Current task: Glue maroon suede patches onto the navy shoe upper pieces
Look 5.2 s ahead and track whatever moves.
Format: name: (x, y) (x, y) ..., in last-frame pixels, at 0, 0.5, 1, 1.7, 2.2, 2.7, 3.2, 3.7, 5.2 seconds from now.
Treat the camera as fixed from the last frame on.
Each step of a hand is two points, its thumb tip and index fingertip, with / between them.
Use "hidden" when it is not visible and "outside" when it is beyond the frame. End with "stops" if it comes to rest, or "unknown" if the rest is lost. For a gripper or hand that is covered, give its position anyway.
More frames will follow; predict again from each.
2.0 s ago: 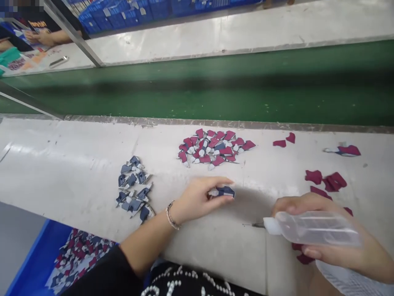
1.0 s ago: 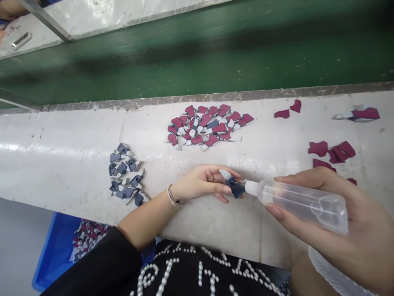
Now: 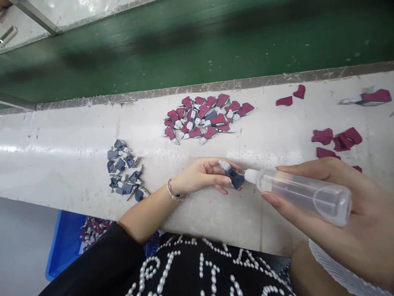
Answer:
clear glue bottle: (302, 193) (299, 193) (295, 194) (305, 203) (313, 196) (310, 196) (307, 193) hidden (241, 157)
left hand: (234, 182)/(241, 170) (234, 180)/(239, 175) (235, 185)/(244, 169) (229, 182)/(237, 163) (229, 185)/(238, 165) (232, 188)/(243, 170) (233, 192)/(245, 174) (231, 191)/(233, 173) (240, 197)/(232, 182)
right hand: (264, 193)/(281, 184) (261, 191)/(279, 182) (259, 196)/(275, 185) (269, 207)/(284, 195) (276, 201)/(291, 188) (274, 204)/(288, 188) (275, 201)/(291, 188) unknown

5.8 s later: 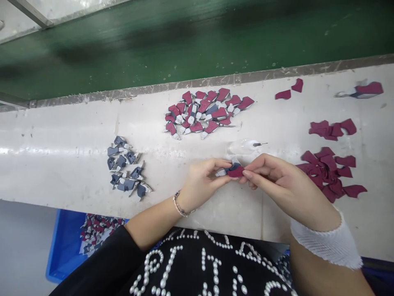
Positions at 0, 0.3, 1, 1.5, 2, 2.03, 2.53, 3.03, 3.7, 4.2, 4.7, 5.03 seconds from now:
clear glue bottle: (243, 148) (243, 148) (243, 148) (243, 148) (243, 148) (243, 148) (243, 148) (243, 148) (243, 148) (243, 148) (243, 148) (277, 155)
navy and grey shoe piece: (231, 168) (229, 168) (235, 174) (235, 176) (237, 177) (237, 177) (238, 184) (244, 186) (240, 197) (300, 211) (239, 130) (239, 130)
maroon suede patch: (236, 172) (235, 169) (239, 178) (238, 180) (239, 180) (239, 180) hidden hidden hidden hidden (242, 127) (242, 127)
navy and grey shoe piece: (132, 157) (132, 157) (132, 157) (132, 157) (132, 157) (132, 157) (132, 157) (132, 157) (132, 157) (132, 157) (151, 153) (172, 150)
left hand: (237, 179)/(231, 167) (238, 180)/(234, 165) (241, 189)/(240, 175) (241, 190)/(243, 178) (241, 192)/(240, 178) (242, 193)/(240, 179) (241, 194)/(230, 190) (245, 200)/(240, 194) (250, 213)/(243, 220) (211, 193)/(213, 179) (142, 159)/(145, 152) (177, 158)/(176, 154)
right hand: (243, 170)/(244, 174) (241, 167)/(243, 172) (243, 168)/(241, 175) (239, 169)/(248, 183) (240, 179)/(243, 182) (240, 179)/(243, 183) (245, 192)/(225, 176) (247, 194)/(233, 182) (226, 201)/(239, 201) (300, 181)/(284, 181) (249, 154)/(250, 135) (263, 163)/(255, 150)

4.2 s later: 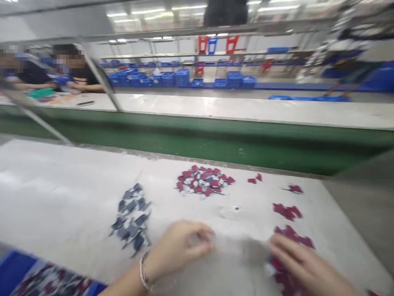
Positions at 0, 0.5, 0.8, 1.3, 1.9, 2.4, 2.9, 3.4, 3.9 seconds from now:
clear glue bottle: (230, 211) (230, 211) (247, 216) (274, 229) (256, 232) (247, 230) (244, 230) stops
navy and grey shoe piece: (270, 268) (227, 199) stops
navy and grey shoe piece: (142, 204) (166, 203) (185, 202) (215, 221) (213, 229) (217, 229) stops
left hand: (208, 247)/(209, 237) (148, 210)/(152, 204) (185, 209)/(184, 207) (221, 238)/(222, 229) (225, 253)/(214, 227) (230, 251)/(219, 227) stops
right hand: (267, 243)/(263, 250) (235, 219)/(235, 205) (242, 224)/(238, 215) (279, 245)/(267, 231) (247, 248)/(243, 228) (235, 239)/(243, 234) (231, 239)/(238, 231) (230, 239)/(236, 232) (231, 236)/(237, 229)

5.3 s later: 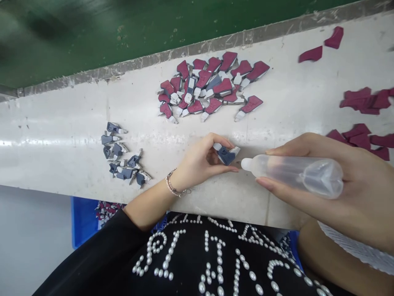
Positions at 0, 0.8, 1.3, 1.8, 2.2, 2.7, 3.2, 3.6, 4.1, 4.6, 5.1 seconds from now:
clear glue bottle: (294, 173) (295, 171) (287, 167) (351, 150) (299, 127) (247, 135) (245, 138) stops
navy and grey shoe piece: (227, 155) (228, 160) (229, 162) (226, 157) (224, 154) (225, 158) (235, 161) (234, 156) (234, 157) (237, 162) (237, 166)
maroon suede patch: hidden hidden hidden hidden hidden hidden (323, 133) (251, 171) (239, 160) (240, 165) (241, 170)
left hand: (239, 175)/(229, 148) (242, 182)/(232, 155) (242, 184)/(232, 158) (240, 183)/(226, 150) (239, 181)/(222, 148) (239, 178)/(227, 156) (240, 176)/(237, 160) (243, 169)/(235, 158) (243, 171)/(238, 158) (244, 181)/(238, 164) (244, 187)/(243, 168)
right hand: (258, 176)/(273, 168) (260, 176)/(275, 166) (253, 171)/(269, 161) (304, 163)/(334, 132) (280, 136)/(273, 121) (258, 139)/(272, 118) (310, 141)/(315, 139) (251, 175)/(256, 178) (243, 161)/(250, 166) (246, 160)/(244, 170) (244, 164)/(249, 179)

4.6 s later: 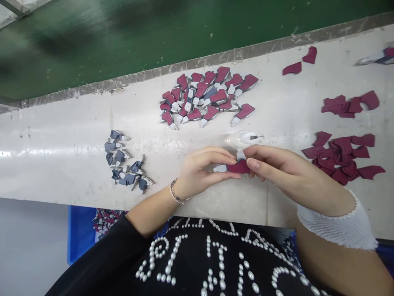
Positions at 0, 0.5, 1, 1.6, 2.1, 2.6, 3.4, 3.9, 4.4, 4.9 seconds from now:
clear glue bottle: (241, 140) (241, 140) (241, 140) (241, 140) (241, 140) (241, 140) (241, 140) (241, 140) (241, 140) (274, 142)
navy and grey shoe piece: (235, 164) (236, 168) (233, 161) (235, 163) (236, 171) (236, 169) (241, 178) (252, 190) (264, 107) (264, 107)
maroon suede patch: (238, 167) (240, 171) (237, 164) (237, 167) (238, 176) (238, 173) (252, 182) (251, 196) (268, 104) (268, 104)
navy and grey shoe piece: (129, 178) (129, 178) (129, 178) (129, 178) (129, 178) (129, 178) (129, 178) (129, 178) (133, 176) (202, 178)
left hand: (242, 181)/(237, 165) (243, 186)/(241, 168) (240, 175)/(238, 161) (241, 178)/(238, 163) (242, 188)/(240, 173) (241, 187)/(238, 171) (244, 184)/(242, 176) (263, 221)/(260, 206) (145, 187)/(148, 179) (202, 173)/(201, 164)
right hand: (243, 161)/(242, 170) (242, 164)/(247, 178) (240, 163)/(235, 155) (244, 161)/(246, 164) (241, 169)/(242, 174) (241, 175)/(238, 174) (255, 187)/(239, 181) (265, 220)/(280, 226) (276, 117)/(281, 111) (262, 153)/(257, 132)

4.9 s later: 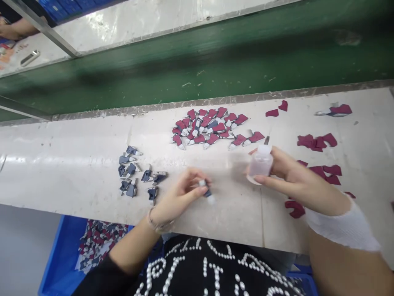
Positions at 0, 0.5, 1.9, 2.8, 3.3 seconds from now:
clear glue bottle: (260, 164) (305, 177) (275, 188) (271, 187) (272, 186)
navy and grey shoe piece: (206, 191) (226, 174) (231, 186) (233, 187) (234, 187)
left hand: (206, 186)/(205, 180) (227, 177)/(232, 165) (234, 199)/(236, 185) stops
right hand: (253, 173)/(249, 157) (304, 190)/(287, 172) (253, 195)/(259, 185) (249, 194)/(259, 186) (249, 194)/(257, 187)

